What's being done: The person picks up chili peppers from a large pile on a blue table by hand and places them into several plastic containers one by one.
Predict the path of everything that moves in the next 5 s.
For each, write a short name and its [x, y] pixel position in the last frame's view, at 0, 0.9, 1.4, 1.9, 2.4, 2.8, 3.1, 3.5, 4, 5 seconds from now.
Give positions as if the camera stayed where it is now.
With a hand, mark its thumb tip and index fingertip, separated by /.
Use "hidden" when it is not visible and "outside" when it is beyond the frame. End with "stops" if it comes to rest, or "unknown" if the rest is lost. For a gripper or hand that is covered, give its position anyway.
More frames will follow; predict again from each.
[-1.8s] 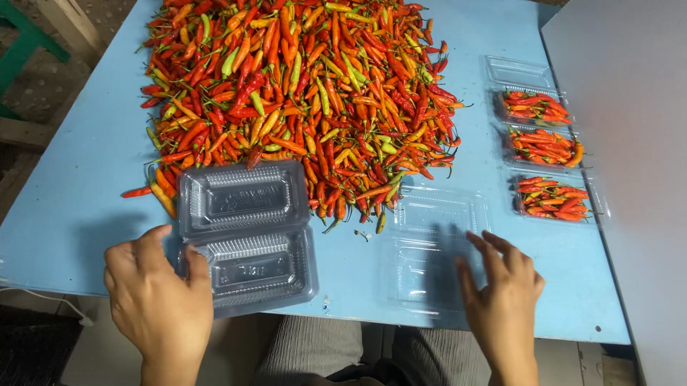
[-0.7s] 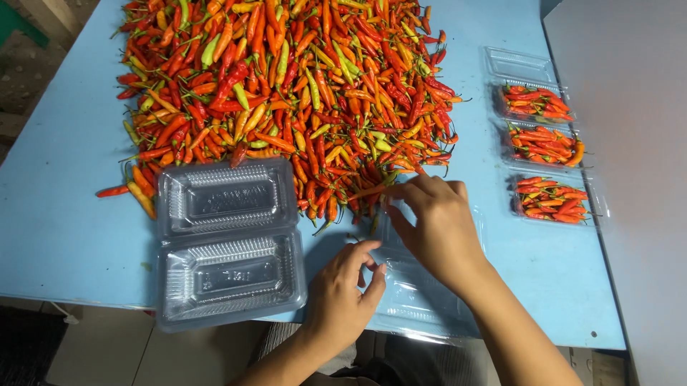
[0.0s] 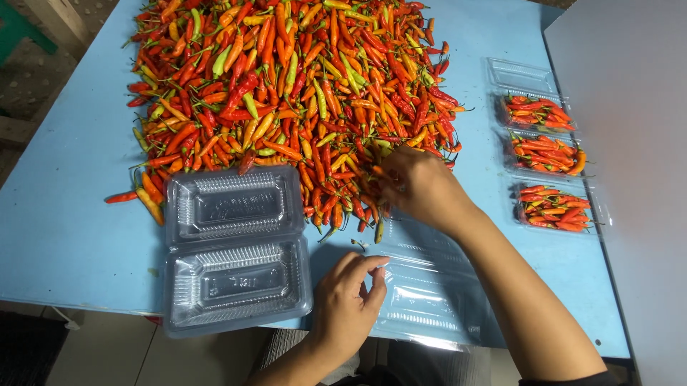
slender orange chili pepper: [382, 175] [413, 264] [410, 279] [412, 271] [418, 286] stops
pair of small yellow-green chili peppers: hidden hidden hidden hidden hidden [384, 160] [390, 165] [422, 162] [414, 274] [427, 276]
left hand: [379, 270]/[387, 260] [377, 262]/[381, 248] [377, 262]/[380, 248] [377, 262]/[379, 248] [377, 262]/[379, 248] [376, 263]/[379, 249] stops
right hand: [385, 182]/[387, 174] [417, 274]/[405, 264] [442, 284]/[438, 286] [434, 281]/[435, 276] [418, 178]/[420, 174] [376, 168]/[378, 142] [390, 175]/[390, 165] [421, 162]/[416, 158] [427, 263]/[410, 259] [396, 183]/[387, 146]

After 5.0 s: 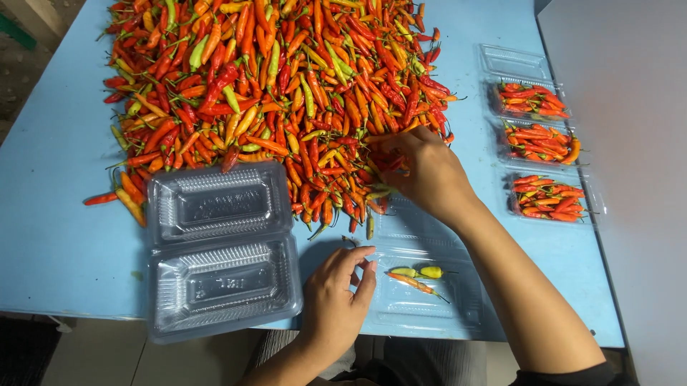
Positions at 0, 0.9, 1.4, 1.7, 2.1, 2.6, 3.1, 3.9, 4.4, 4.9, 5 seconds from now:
short orange chili pepper: hidden [433, 154] [401, 274] stops
small bunch of red chili peppers: hidden hidden hidden [396, 167] [429, 165] [423, 278] [434, 290] [418, 296] stops
left hand: [371, 265]/[373, 251] [370, 265]/[372, 250] [372, 265]/[375, 251] [372, 266]/[375, 250] [372, 265]/[375, 251] [369, 263]/[376, 248] [395, 296]/[401, 285] [396, 300]/[396, 291] [390, 289]/[388, 262] [388, 294]/[383, 263] [387, 294]/[382, 265]
right hand: [387, 177]/[376, 139] [430, 167]/[427, 166] [412, 206]/[407, 194] [402, 178]/[389, 161] [437, 173]/[434, 160] [440, 292]/[428, 282] [466, 305]/[458, 292] [458, 302]/[453, 288] [449, 280]/[449, 270] [322, 157]/[315, 130] [316, 120]/[314, 88]

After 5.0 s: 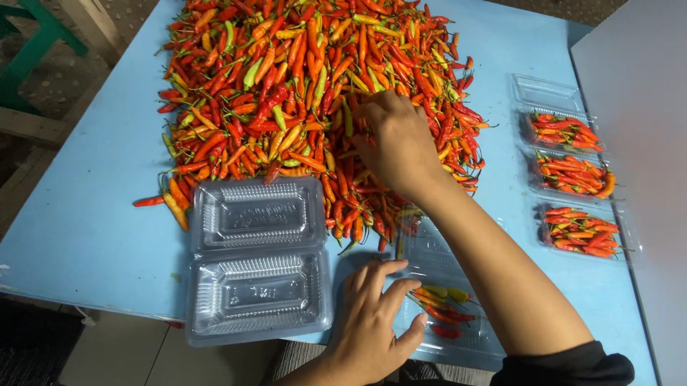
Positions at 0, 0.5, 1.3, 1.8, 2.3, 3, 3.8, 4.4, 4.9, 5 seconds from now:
long wrinkled red chili pepper: [270, 103] [270, 103] [270, 103] [270, 103] [303, 217] [466, 227] [437, 328] stops
yellow-orange chili peppers: hidden hidden hidden hidden hidden hidden hidden hidden [416, 166] [436, 162]
left hand: [421, 317]/[416, 287] [421, 314]/[417, 285] [422, 308]/[417, 274] [420, 310]/[412, 279] [414, 310]/[408, 278] [414, 300]/[414, 275] [416, 308]/[418, 293] [423, 311]/[416, 285] stops
right hand: [357, 141]/[358, 111] [352, 178]/[349, 147] [456, 181]/[450, 182] [316, 224]/[308, 215] [324, 200]/[328, 196] [492, 222]/[491, 220] [485, 318]/[487, 318] [446, 224]/[446, 200] [418, 186]/[424, 171] [431, 177]/[435, 161]

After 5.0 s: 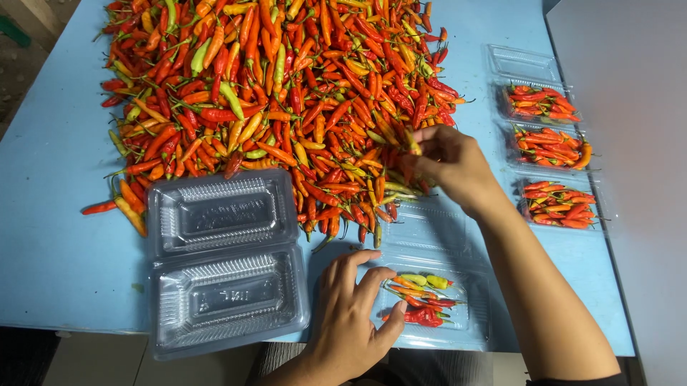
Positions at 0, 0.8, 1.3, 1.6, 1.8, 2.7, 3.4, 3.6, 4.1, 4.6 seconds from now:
yellow-orange chili peppers: [411, 144] [433, 288] [430, 288] [430, 284] [426, 289] stops
orange-red chili pepper: hidden hidden hidden hidden hidden hidden hidden hidden [330, 170] [418, 167]
left hand: [400, 304]/[393, 275] [388, 296]/[395, 281] [399, 303]/[401, 296] [401, 304]/[400, 294] [402, 307]/[404, 286] [396, 299]/[394, 274] [392, 297]/[391, 270] [391, 295]/[390, 270] [400, 254]/[397, 237] [402, 244]/[399, 225]
right hand: [406, 160]/[410, 143] [467, 283]/[459, 270] [449, 305]/[449, 290] [461, 293]/[456, 285] [492, 284]/[483, 273] [431, 219]/[425, 207] [352, 184]/[345, 167] [324, 223]/[324, 180] [352, 183]/[341, 163] [421, 169]/[415, 157]

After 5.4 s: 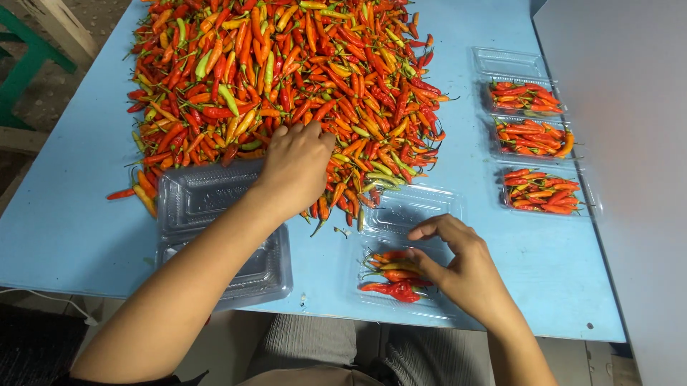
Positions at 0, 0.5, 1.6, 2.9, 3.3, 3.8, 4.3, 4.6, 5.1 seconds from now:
pair of red-orange chili peppers: hidden hidden [363, 134] [386, 244] [387, 247] [381, 255] stops
left hand: [310, 166]/[326, 148] [312, 204]/[316, 205] [351, 225]/[351, 220] stops
right hand: [412, 250]/[409, 240] [321, 179]/[312, 160] [362, 146]/[360, 129] [426, 258]/[401, 244] [430, 251]/[418, 235] [415, 261]/[412, 244] [397, 291]/[394, 272] [397, 294]/[385, 289] [374, 289]/[370, 285]

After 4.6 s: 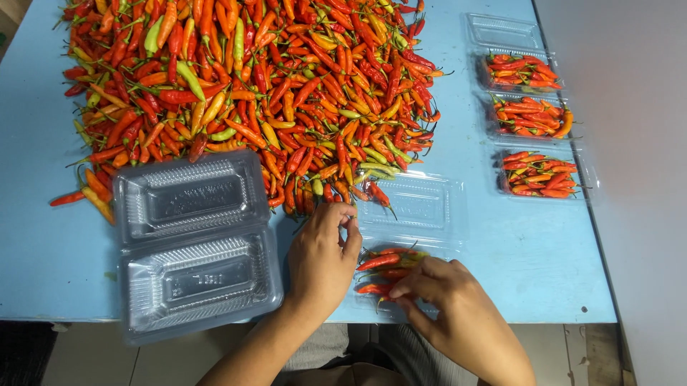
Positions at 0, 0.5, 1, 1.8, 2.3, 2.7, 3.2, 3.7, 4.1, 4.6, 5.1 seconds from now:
pair of red-orange chili peppers: [381, 261] [381, 261] [377, 265] [381, 287] stops
plump red-orange chili pepper: [379, 194] [379, 194] [379, 194] [379, 194] [378, 204] [395, 238] [381, 264] [374, 265] stops
small orange-red chili pepper: hidden hidden hidden hidden hidden hidden hidden hidden hidden [358, 119] [429, 253]
right hand: [402, 301]/[389, 297] [377, 296]/[372, 291] [392, 270]/[386, 256] [381, 215]/[389, 204] [394, 224]/[399, 220] [421, 238]/[420, 242] [404, 270]/[397, 264] [388, 269]/[393, 259] [334, 162]/[350, 137] [355, 131]/[358, 125] [422, 265]/[417, 256]

